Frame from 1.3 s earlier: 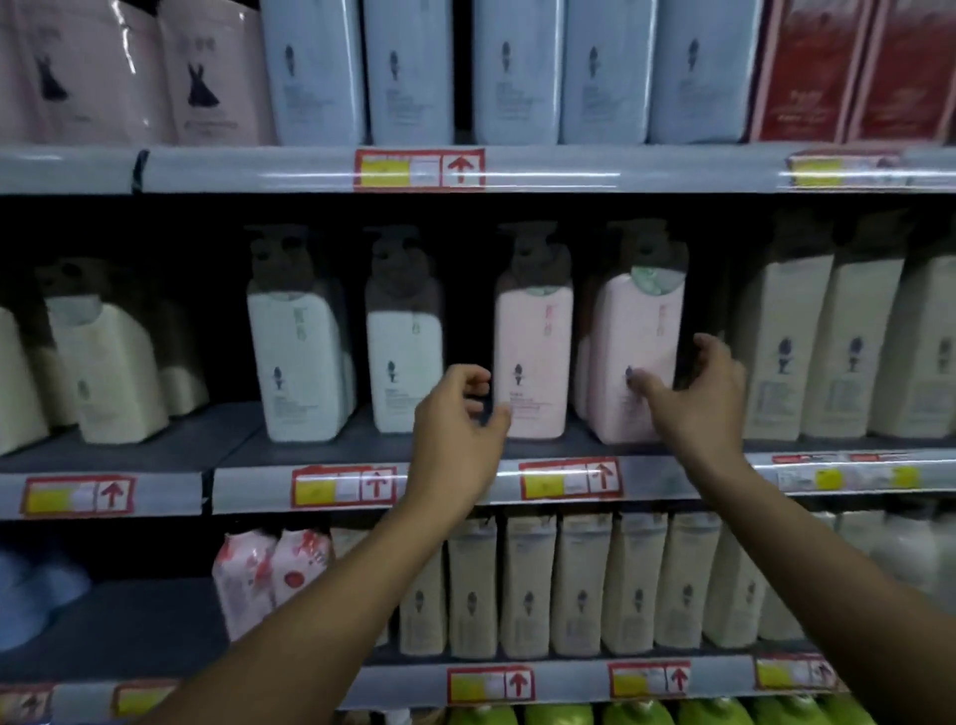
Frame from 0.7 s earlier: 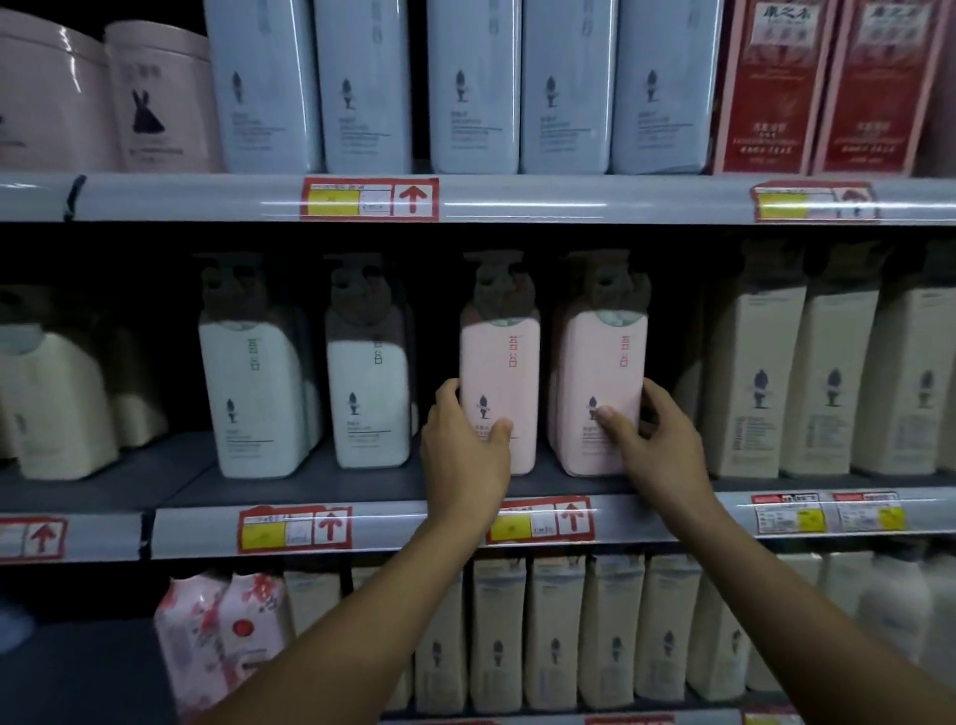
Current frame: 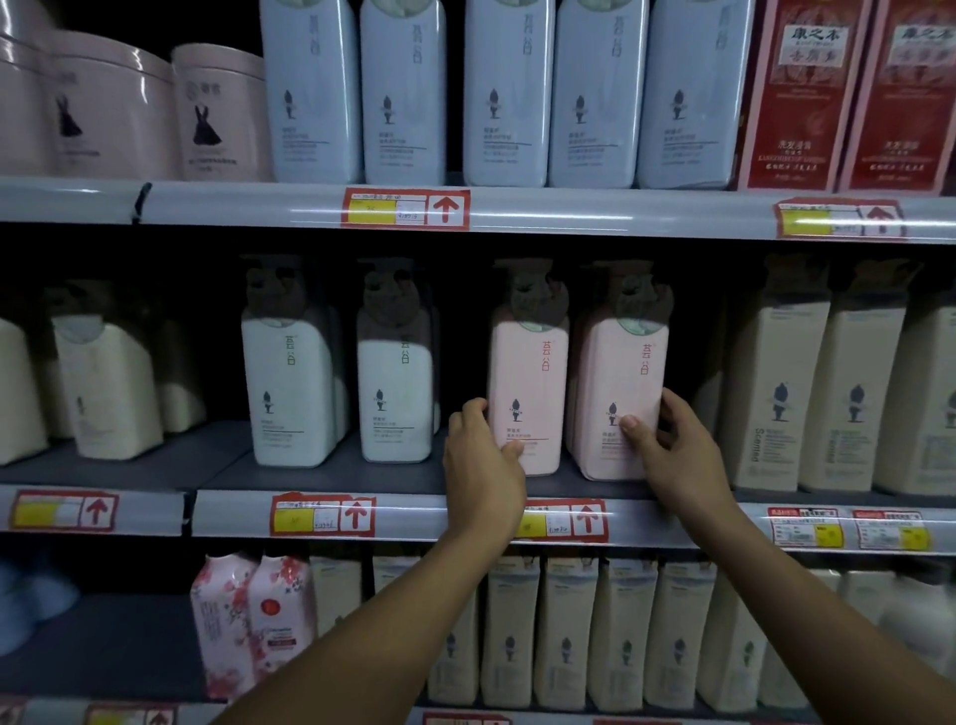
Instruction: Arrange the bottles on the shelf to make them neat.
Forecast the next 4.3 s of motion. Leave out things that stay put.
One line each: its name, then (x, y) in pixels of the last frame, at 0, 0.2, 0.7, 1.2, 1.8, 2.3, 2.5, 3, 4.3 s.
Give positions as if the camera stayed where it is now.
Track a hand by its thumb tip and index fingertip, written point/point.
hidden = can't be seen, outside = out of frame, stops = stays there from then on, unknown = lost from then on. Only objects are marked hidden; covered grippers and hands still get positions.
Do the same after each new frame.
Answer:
pale mint pump bottle: (288, 374) (288, 374) (288, 374) (316, 376) (340, 385) stops
left hand: (512, 438)/(484, 397) (509, 439)/(487, 399) (318, 404)/(249, 371) (314, 412)/(271, 386) (475, 421)/(447, 396) (837, 468)/(790, 426) (825, 452)/(761, 402) (819, 457)/(739, 401) (817, 461)/(738, 407)
right hand: (628, 417)/(647, 384) (626, 418)/(647, 383) (390, 424)/(415, 391) (395, 413)/(425, 386) (495, 404)/(514, 384) outside outside outside (901, 461)/outside

